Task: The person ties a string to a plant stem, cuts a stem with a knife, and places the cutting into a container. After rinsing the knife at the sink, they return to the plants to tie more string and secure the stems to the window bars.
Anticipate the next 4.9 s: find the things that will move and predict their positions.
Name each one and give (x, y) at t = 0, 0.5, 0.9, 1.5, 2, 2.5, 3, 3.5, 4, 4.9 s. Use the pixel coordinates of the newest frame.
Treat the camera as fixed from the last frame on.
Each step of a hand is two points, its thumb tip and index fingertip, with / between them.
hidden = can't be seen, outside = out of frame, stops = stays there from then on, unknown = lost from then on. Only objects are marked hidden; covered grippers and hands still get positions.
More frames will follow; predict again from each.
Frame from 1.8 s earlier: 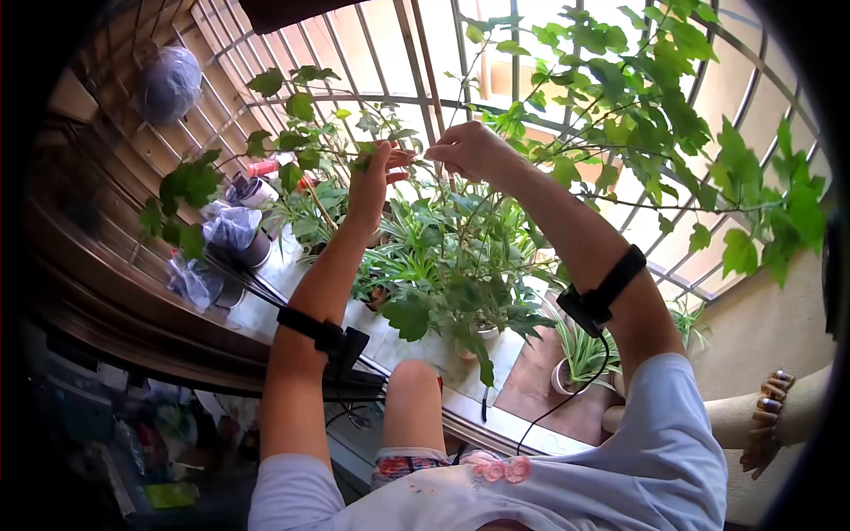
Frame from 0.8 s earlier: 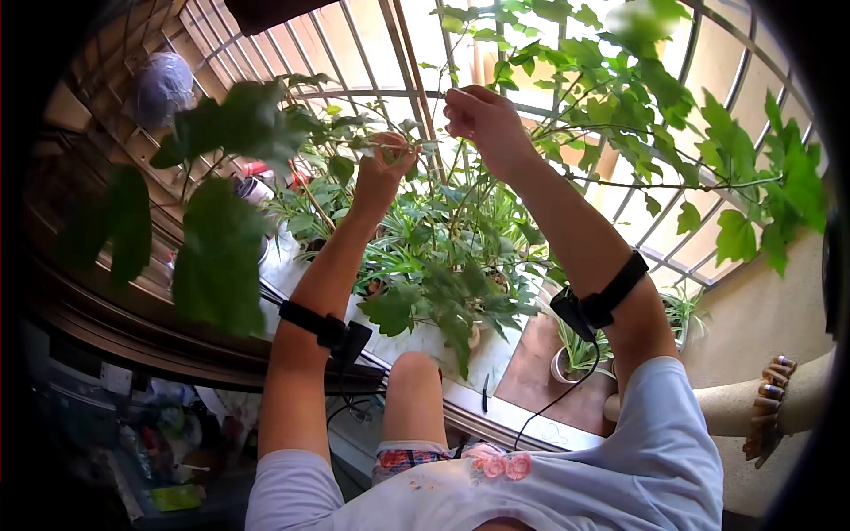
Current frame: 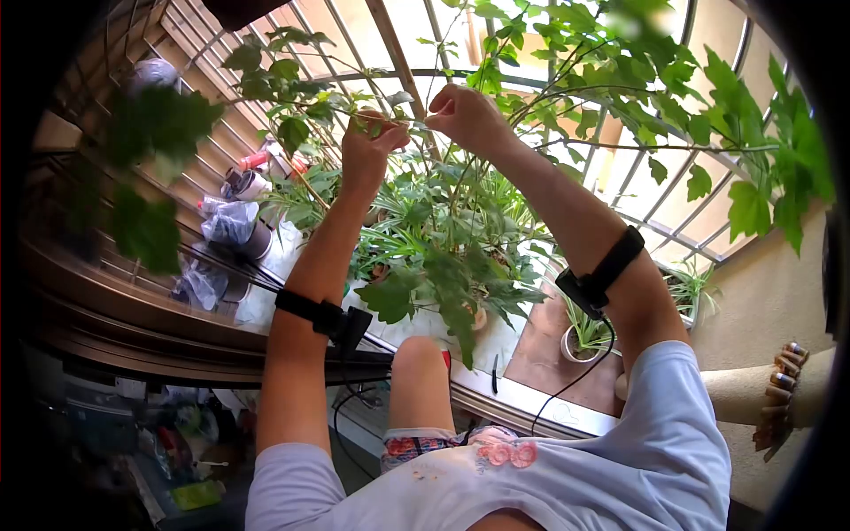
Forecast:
thin white string: (420, 122) (399, 115) (400, 118) (405, 110) (394, 121) (418, 107) (415, 115) (406, 131) (412, 119) (414, 124)
long leafy plant stem: (308, 102) (307, 95) (290, 105) (282, 115) (289, 108) (294, 104) (314, 97) (317, 87) (323, 87) (327, 90)
left hand: (401, 126)/(388, 116) (403, 124)/(386, 118) (391, 127)/(377, 119) (384, 131)/(369, 120) (391, 127)/(374, 119) (393, 127)/(377, 119) (399, 133)/(385, 118) (405, 131)/(391, 114) (412, 123)/(394, 114) (411, 128)/(393, 118)
right hand: (428, 119)/(437, 108) (401, 110)/(407, 108) (404, 123)/(408, 117) (413, 111)/(414, 109) (400, 126)/(407, 118) (428, 101)/(431, 101) (425, 113)/(431, 112) (413, 142)/(414, 138) (419, 121)/(423, 116) (424, 123)/(427, 118)

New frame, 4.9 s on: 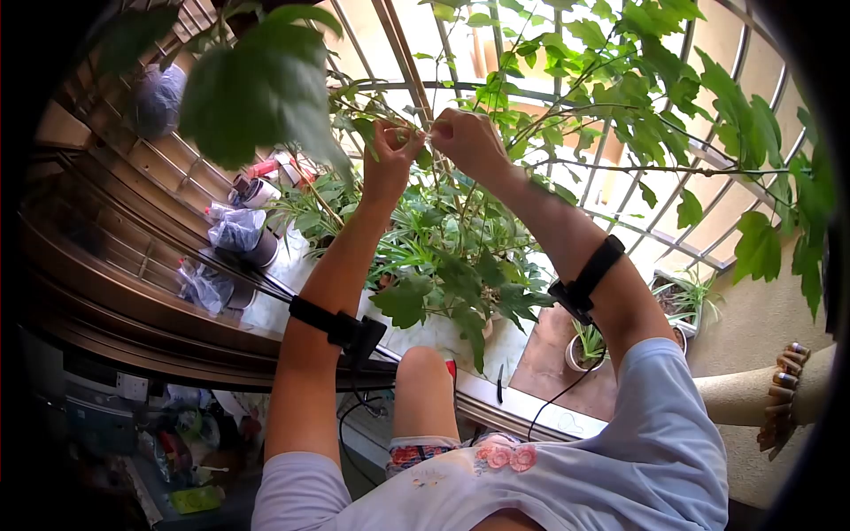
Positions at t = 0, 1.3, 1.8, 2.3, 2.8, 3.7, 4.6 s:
long leafy plant stem: (343, 100) (319, 109) (312, 112) (321, 104) (332, 96) (351, 88) (345, 90)
right hand: (436, 133)/(438, 129) (423, 135)/(429, 130) (427, 144)/(431, 136) (440, 118)/(437, 118) (442, 141)/(444, 148) (433, 148)/(433, 151) (433, 132)/(440, 127)

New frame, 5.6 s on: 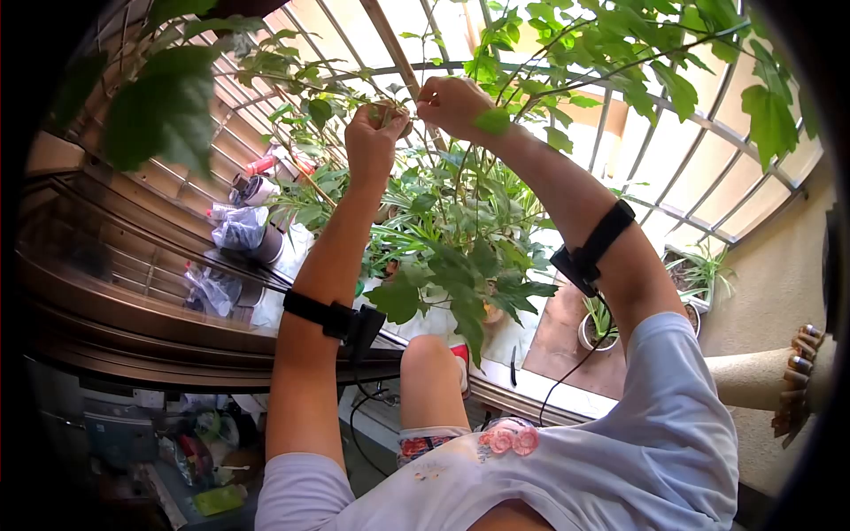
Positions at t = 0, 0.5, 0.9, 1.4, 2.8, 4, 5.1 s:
left hand: (403, 116)/(399, 110) (405, 114)/(394, 104) (406, 112)/(392, 105) (404, 112)/(393, 103) (401, 112)/(388, 103) stops

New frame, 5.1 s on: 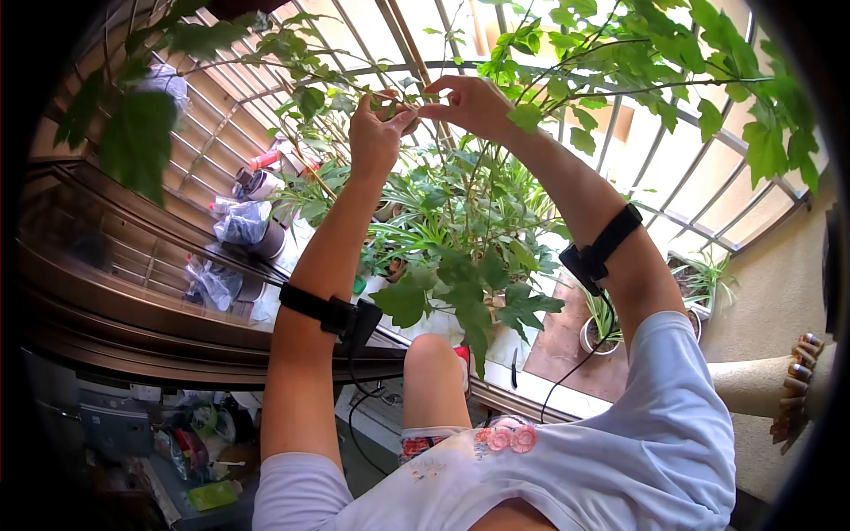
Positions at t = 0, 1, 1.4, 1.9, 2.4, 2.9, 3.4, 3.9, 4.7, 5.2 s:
thin white string: (416, 106) (421, 101) (411, 105) (403, 110) (404, 106) (404, 107) (406, 103) (400, 108) (426, 100) (445, 111)
long leafy plant stem: (312, 73) (337, 72) (333, 78) (316, 88) (316, 88) (314, 89) (309, 92) (312, 92) (314, 89) (323, 77)
left hand: (413, 107)/(399, 95) (407, 123)/(407, 97) (412, 115)/(401, 107) (390, 113)/(392, 102) (391, 113)/(389, 99) (389, 115)/(387, 100) (385, 115)/(385, 102) (389, 115)/(388, 99) (395, 115)/(393, 103) (403, 117)/(400, 109)
right hand: (433, 109)/(436, 103) (429, 111)/(426, 99) (420, 111)/(420, 104) (410, 118)/(409, 109) (416, 109)/(414, 104) (415, 109)/(414, 105) (415, 109)/(408, 99) (404, 112)/(409, 109) (440, 91)/(432, 93) (466, 103)/(452, 92)

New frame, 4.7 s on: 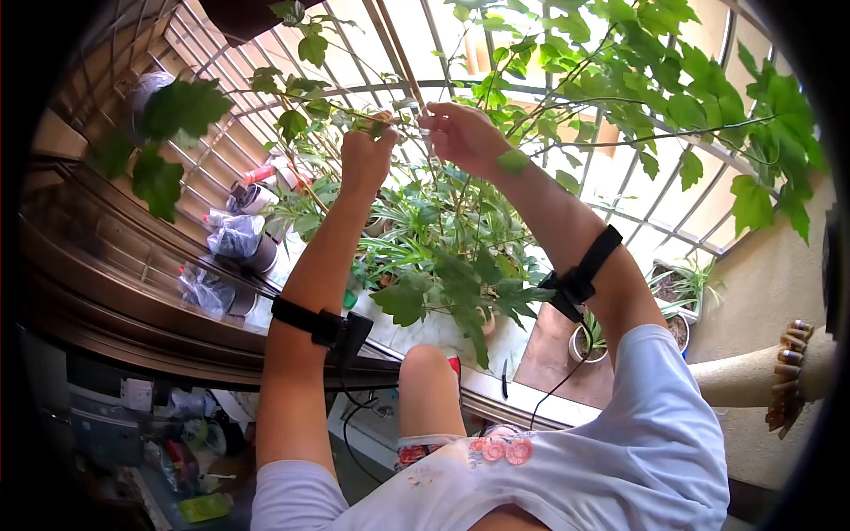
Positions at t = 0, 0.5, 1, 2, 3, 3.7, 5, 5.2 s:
thin white string: (420, 117) (437, 126) (459, 80) (377, 34) (477, 379) (503, 420) (574, 456) (560, 496)
long leafy plant stem: (319, 104) (328, 93) (300, 112) (272, 137) (369, 34) stops
left hand: (391, 130)/(389, 119) (398, 131)/(395, 125) (383, 137)/(381, 130) (361, 139)/(366, 143) (304, 298)/(329, 270) (409, 389)/(443, 378) (378, 329)/(397, 311) (356, 312)/(362, 318)
right hand: (432, 108)/(425, 110) (456, 119)/(443, 109) (487, 106)/(507, 52) (400, 41)/(401, 45) (497, 398)/(482, 399) (586, 395)/(571, 415) (574, 464)/(575, 462) (558, 498)/(558, 497)

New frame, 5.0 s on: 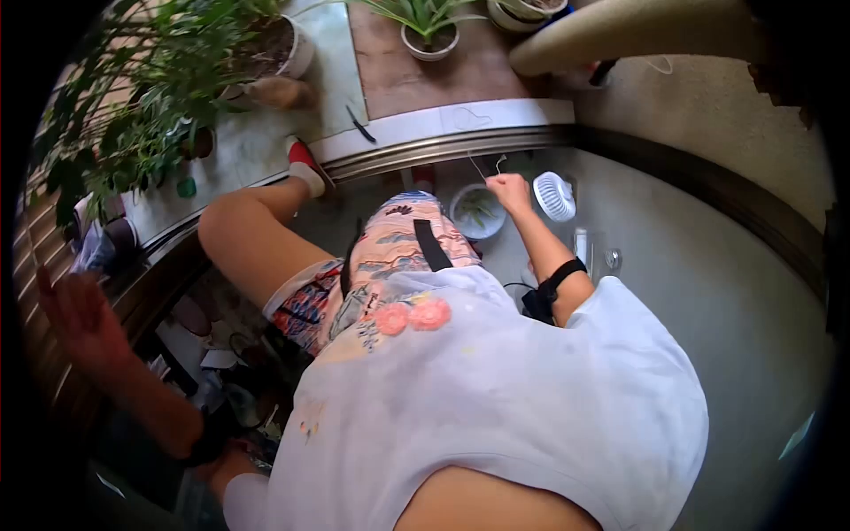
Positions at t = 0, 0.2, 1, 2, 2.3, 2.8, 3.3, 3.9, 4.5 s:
thin white string: (483, 173) (504, 224) hidden (68, 357) (72, 384) hidden hidden hidden hidden
left hand: (47, 300)/(48, 261) (49, 292)/(55, 288) (54, 329)/(43, 295) (48, 376)/(43, 341) unknown
right hand: (489, 183)/(490, 179) (503, 226)/(503, 225) (491, 238)/(495, 246) (82, 364)/(81, 350) (81, 377)/(85, 361) unknown

